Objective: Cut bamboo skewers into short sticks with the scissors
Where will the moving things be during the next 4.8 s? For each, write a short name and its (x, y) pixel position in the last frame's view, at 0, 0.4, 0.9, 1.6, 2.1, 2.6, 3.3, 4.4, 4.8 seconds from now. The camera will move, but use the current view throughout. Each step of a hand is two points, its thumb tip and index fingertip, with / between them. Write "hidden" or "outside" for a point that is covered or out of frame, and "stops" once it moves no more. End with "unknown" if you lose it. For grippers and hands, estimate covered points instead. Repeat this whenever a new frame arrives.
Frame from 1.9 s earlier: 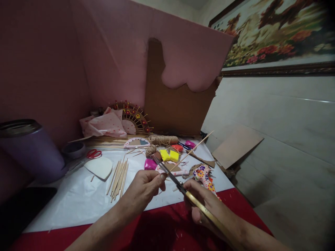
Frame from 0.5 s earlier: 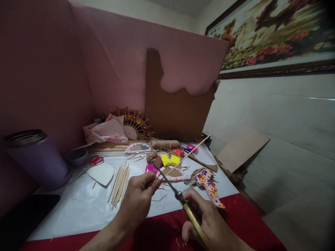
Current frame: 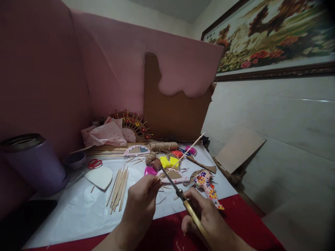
gold-handled scissors: (185, 202) (180, 205) (184, 205) (185, 208) (182, 210) (180, 209) (176, 201) (163, 201) (163, 201)
long bamboo skewer: (180, 159) (179, 161) (178, 157) (182, 155) (184, 158) (183, 159) (145, 139) (189, 170) (189, 172)
short bamboo stick: hidden hidden (154, 175) (154, 176) (147, 177) (137, 185) (122, 197) hidden hidden
left hand: (159, 182)/(160, 187) (153, 182)/(149, 195) (161, 179)/(153, 190) (161, 180)/(154, 192) (158, 179)/(151, 192) (156, 180)/(153, 192) (141, 161)/(138, 169) (159, 183)/(156, 188) (158, 184)/(154, 191)
right hand: (179, 218)/(187, 208) (170, 229)/(184, 210) (177, 229)/(188, 212) (176, 232)/(187, 214) (172, 236)/(185, 216) (171, 232)/(184, 214) (179, 214)/(180, 206) (170, 179)/(166, 175) (169, 177)/(169, 181)

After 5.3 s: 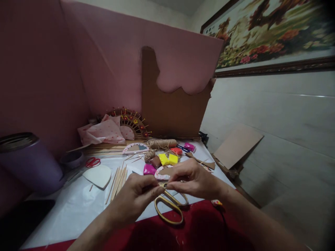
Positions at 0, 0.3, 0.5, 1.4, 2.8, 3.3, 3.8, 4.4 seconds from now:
long bamboo skewer: (183, 179) (180, 170) (174, 170) (151, 157) (136, 148) (152, 151) (149, 157) (140, 161)
short bamboo stick: hidden (136, 200) (129, 188) (141, 190) (139, 154) (153, 158) (150, 163) (143, 166)
short cut bamboo stick: hidden (144, 182) (132, 191) (138, 191) (125, 191) (126, 195) (122, 197) (123, 182)
left hand: (162, 186)/(154, 199) (151, 167)/(150, 176) (141, 158)/(140, 162) (150, 167)/(147, 171) (146, 150)/(147, 155) (139, 162)/(138, 158) (135, 173)/(136, 173) (147, 160)/(148, 165)
right hand: (167, 182)/(170, 187) (166, 167)/(164, 173) (163, 166)/(161, 172) (151, 184)/(144, 186) (151, 174)/(152, 176) (157, 173)/(157, 180) (155, 179)/(158, 188) (161, 161)/(152, 175)

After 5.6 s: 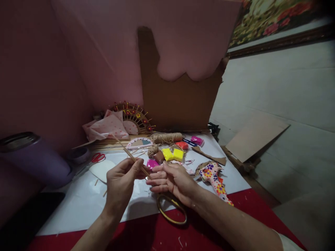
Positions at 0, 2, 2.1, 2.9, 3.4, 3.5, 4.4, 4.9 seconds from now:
gold-handled scissors: (166, 202) (166, 202) (166, 202) (166, 202) (166, 202) (166, 202) (159, 198) (204, 193)
long bamboo skewer: (133, 158) (163, 138) (164, 136) (146, 156) (136, 163) (135, 164) (146, 174) (147, 182)
short bamboo stick: (138, 164) (163, 146) (164, 145) (149, 167) (143, 176) (142, 176) (146, 192) (144, 204)
right hand: (161, 164)/(154, 171) (162, 159)/(161, 165) (162, 158)/(161, 164) (150, 183)/(154, 190) (152, 178)/(152, 190) (149, 189)/(153, 193) (172, 208)/(163, 191) (204, 211)/(198, 189)

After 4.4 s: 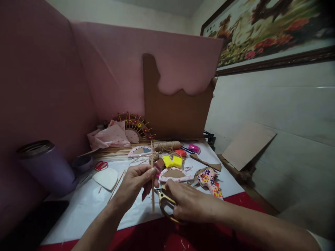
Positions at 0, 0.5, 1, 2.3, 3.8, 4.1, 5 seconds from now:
gold-handled scissors: (165, 197) (204, 188) (197, 194) (196, 194) (190, 199) (191, 196) (189, 197)
long bamboo skewer: (153, 177) (154, 184) (159, 193) (158, 195) (157, 178) (161, 173) (160, 174)
short bamboo stick: (153, 193) (152, 203) (153, 217) (149, 220) hidden hidden hidden
left hand: (157, 169)/(158, 181) (159, 174)/(163, 183) (166, 185)/(168, 197) (166, 188)/(168, 199) (160, 175)/(154, 190) (158, 180)/(161, 176) (158, 179)/(159, 184)
right hand: (176, 211)/(166, 195) (204, 208)/(198, 191) (206, 216)/(186, 192) (202, 214)/(186, 193) (185, 224)/(186, 207) (186, 215)/(185, 200) (187, 220)/(183, 205)

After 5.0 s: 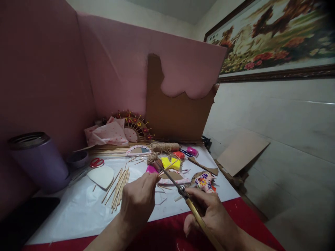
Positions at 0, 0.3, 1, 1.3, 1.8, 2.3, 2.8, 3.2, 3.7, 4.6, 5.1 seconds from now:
gold-handled scissors: (188, 200) (187, 204) (188, 205) (189, 202) (188, 206) (192, 209) (183, 204) (179, 196) (167, 204) (170, 203) (170, 203)
long bamboo skewer: (160, 174) (157, 176) (157, 176) (158, 176) (157, 178) (160, 183) (155, 174) (144, 168) (153, 171) (165, 180) (164, 178)
left hand: (158, 180)/(158, 185) (159, 175)/(152, 190) (159, 175)/(152, 189) (160, 178)/(159, 184) (159, 175)/(155, 188) (161, 191)/(153, 196) (144, 180)/(148, 190) (143, 168)/(141, 179) (153, 174)/(151, 185) (160, 185)/(157, 191) (161, 181)/(153, 193)
right hand: (185, 223)/(182, 207) (182, 230)/(183, 213) (182, 232)/(184, 216) (183, 226)/(184, 209) (180, 235)/(184, 213) (185, 245)/(188, 216) (175, 225)/(178, 214) (175, 207)/(178, 197) (174, 205)/(171, 199) (173, 177)/(170, 175) (172, 178)/(173, 185)

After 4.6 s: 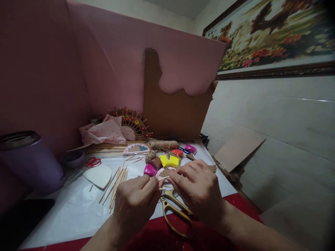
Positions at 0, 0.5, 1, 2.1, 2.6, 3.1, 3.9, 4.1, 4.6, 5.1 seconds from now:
long bamboo skewer: (164, 178) (163, 176) (180, 160) (199, 160) (193, 159) (157, 163) (188, 155) (195, 152) (196, 152) (196, 150)
short bamboo stick: hidden hidden (120, 179) (127, 181) (125, 180) (125, 177) hidden hidden hidden hidden
left hand: (159, 184)/(155, 190) (160, 180)/(152, 192) (131, 151)/(128, 160) (137, 163)/(134, 169) (133, 160)/(131, 167) (130, 155)/(126, 160) (148, 169)/(151, 172) (128, 150)/(131, 156) (123, 152)/(122, 147) unknown
right hand: (172, 176)/(169, 174) (171, 176)/(172, 184) (178, 159)/(177, 164) (195, 158)/(193, 157) (191, 162)/(188, 161) (158, 163)/(157, 167) (185, 160)/(183, 162) (193, 157)/(191, 158) (195, 157)/(193, 157) (195, 156)/(193, 155)

